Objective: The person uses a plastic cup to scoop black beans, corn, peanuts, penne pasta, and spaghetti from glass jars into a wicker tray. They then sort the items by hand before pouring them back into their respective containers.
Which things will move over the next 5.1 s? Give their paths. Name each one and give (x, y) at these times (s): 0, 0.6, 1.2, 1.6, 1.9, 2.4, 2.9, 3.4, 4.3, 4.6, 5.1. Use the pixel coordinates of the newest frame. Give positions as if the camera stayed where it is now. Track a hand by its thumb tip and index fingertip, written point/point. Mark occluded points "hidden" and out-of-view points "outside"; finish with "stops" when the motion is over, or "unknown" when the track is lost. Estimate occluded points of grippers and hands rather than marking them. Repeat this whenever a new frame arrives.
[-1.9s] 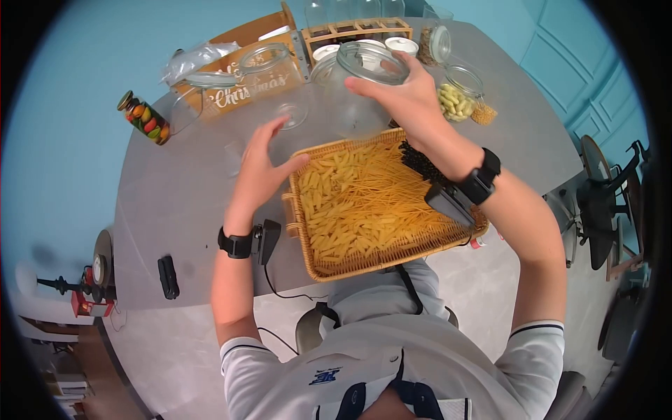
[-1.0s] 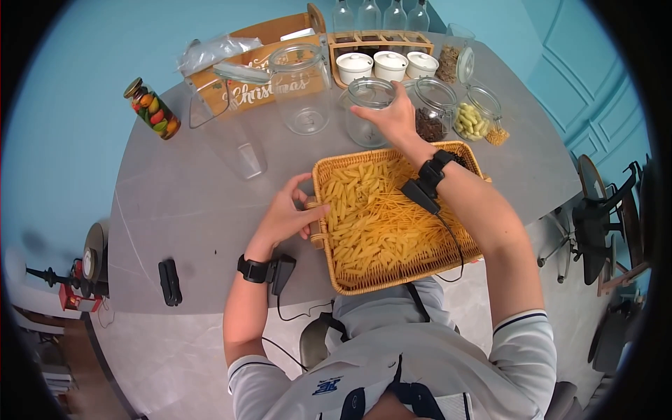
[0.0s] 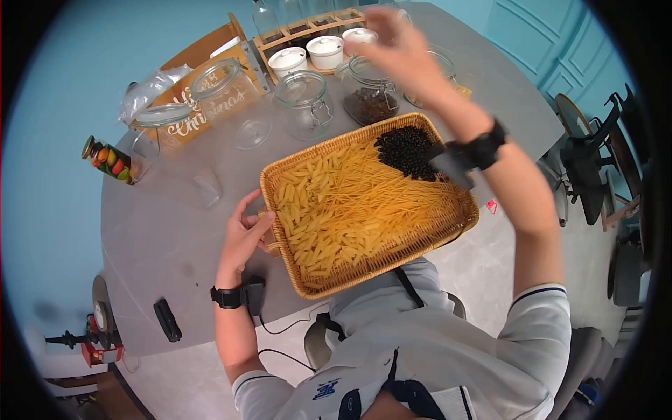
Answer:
glass clip-top peanut jar: (433, 76) (427, 80) (432, 83) (442, 79) (456, 82) (399, 167) (413, 178) (427, 196) (430, 214) (429, 218) (421, 215)
left hand: (274, 215)/(261, 191) (277, 215)/(265, 193) (277, 215)/(264, 192) (275, 217)/(263, 194) (275, 226)/(256, 175) (408, 232)/(371, 124) (397, 220)/(391, 134) (405, 233)/(423, 156) (417, 254)/(428, 177) (417, 262)/(427, 181) (423, 257)/(426, 188)
right hand: (344, 53)/(370, 16) (408, 70)/(432, 46) (415, 81)/(434, 53) (429, 72)/(447, 33) (450, 83)/(463, 22) (416, 196)/(409, 85) (511, 128)/(470, 91) (508, 157)/(485, 152) (496, 168)/(479, 167) (491, 166)/(474, 166) (477, 159)/(461, 159)

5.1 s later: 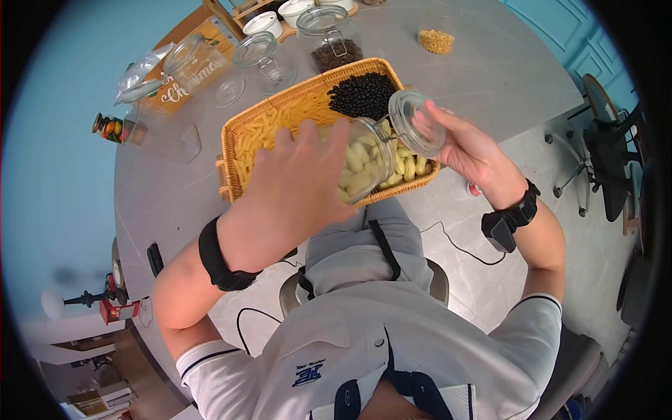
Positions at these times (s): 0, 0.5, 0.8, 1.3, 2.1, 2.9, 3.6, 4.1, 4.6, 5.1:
glass clip-top peanut jar: (352, 162) (347, 159) (341, 164) (334, 174) (305, 143) (276, 19) outside outside (328, 12) (334, 11)
left hand: (342, 206)/(339, 128) (333, 211)/(327, 123) (323, 215)/(317, 134) (322, 221)/(303, 156) (284, 204)/(270, 99) (356, 74)/(299, 18) (393, 66)/(352, 4) (207, 135)/(202, 125) (223, 152)/(221, 139) (224, 153)/(223, 139)
right hand: (432, 101)/(414, 102) (416, 96)/(400, 104) (409, 98)/(393, 108) (399, 99)/(383, 110) (394, 59)/(373, 64) (327, 26)/outside (406, 19)/outside (372, 2)/outside (366, 21)/(371, 1) (368, 20)/(382, 5)

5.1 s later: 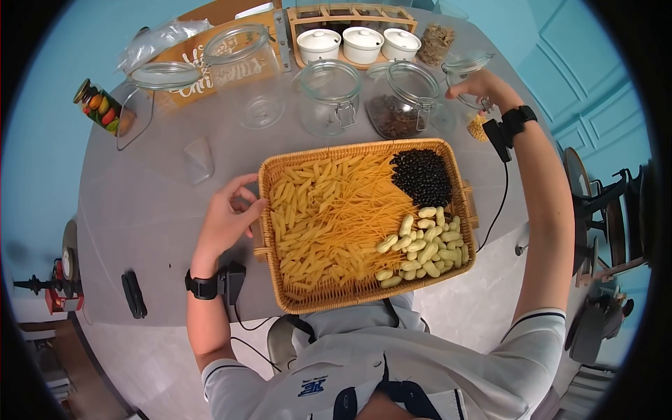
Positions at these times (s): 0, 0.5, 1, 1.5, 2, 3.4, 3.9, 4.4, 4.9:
right hand: (450, 100)/(456, 82) (451, 87)/(466, 63) (450, 73)/(473, 54) (414, 124)/(418, 96) (417, 122)/(417, 95) (494, 204)/(490, 230) (492, 201)/(488, 227) (495, 204)/(493, 227) (493, 173)/(498, 161)

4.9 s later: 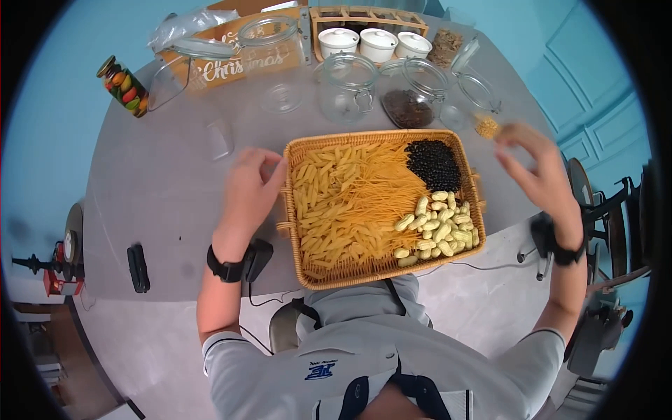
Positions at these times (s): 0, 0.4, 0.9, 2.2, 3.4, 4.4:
round glass clip-top coffee bean jar: (414, 94) (412, 94) (412, 89) (245, 163) (274, 176) (305, 158)
left hand: (288, 166)/(279, 152) (338, 164)/(322, 152) (344, 170)/(331, 155) (204, 169)/(225, 133) (277, 189)/(225, 129) (339, 169)/(272, 109)
right hand: (499, 151)/(504, 142) (414, 108)/(424, 93) (414, 107)/(426, 91) (225, 165)/(205, 45) (276, 135)/(280, 112) (325, 127)/(319, 119)

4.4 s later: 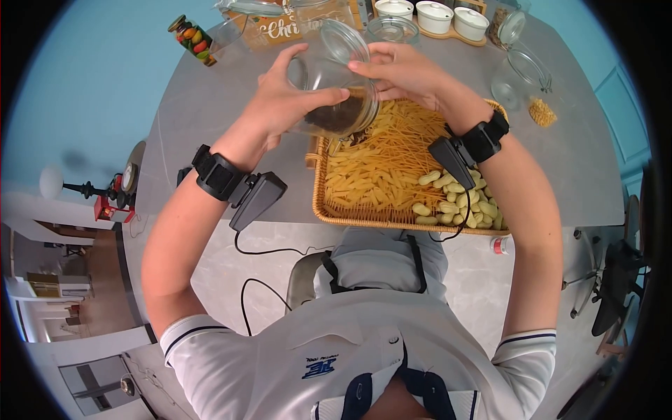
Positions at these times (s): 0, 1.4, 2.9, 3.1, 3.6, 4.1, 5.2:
round glass clip-top coffee bean jar: (332, 94) (367, 84) (460, 30) (457, 35) (455, 53) (456, 54) (459, 57)
left hand: (349, 97)/(306, 52) (385, 90)/(368, 27) (326, 99)/(322, 77) (322, 117)/(321, 99) (322, 131)/(326, 110) stops
right hand: (346, 66)/(350, 65) (392, 54)/(382, 68) (449, 16)/outside (445, 26)/outside (442, 50)/(447, 17) (443, 50)/(444, 26) outside

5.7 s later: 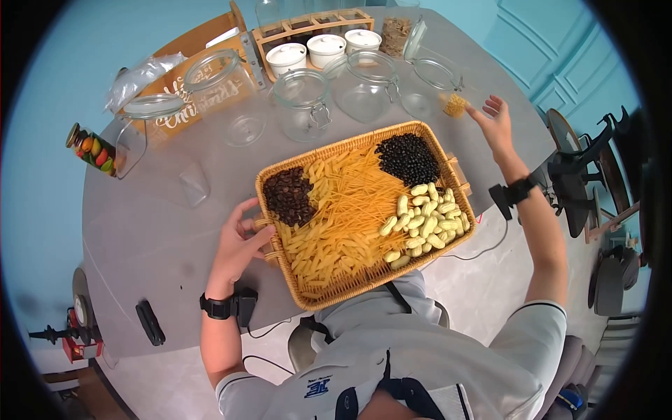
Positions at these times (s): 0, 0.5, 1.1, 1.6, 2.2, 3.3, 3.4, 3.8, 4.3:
clear plastic corn cup: (458, 100) (458, 100) (459, 107) (464, 115) (466, 118) (390, 249) (379, 254) (358, 270) (349, 272)
left hand: (272, 228)/(260, 200) (272, 227)/(260, 200) (272, 227)/(259, 201) (272, 226)/(259, 199) (269, 228)/(257, 204) (272, 235)/(255, 207) (272, 238)/(252, 209) (275, 243)/(258, 214) (275, 243)/(258, 215)
right hand: (467, 106)/(488, 99) (450, 95)/(483, 84) (459, 102)/(481, 89) (463, 108)/(487, 97) (468, 112)/(489, 99) (415, 253)/(395, 202) (409, 257)/(380, 216) (383, 259)/(345, 255) (376, 257)/(332, 257)

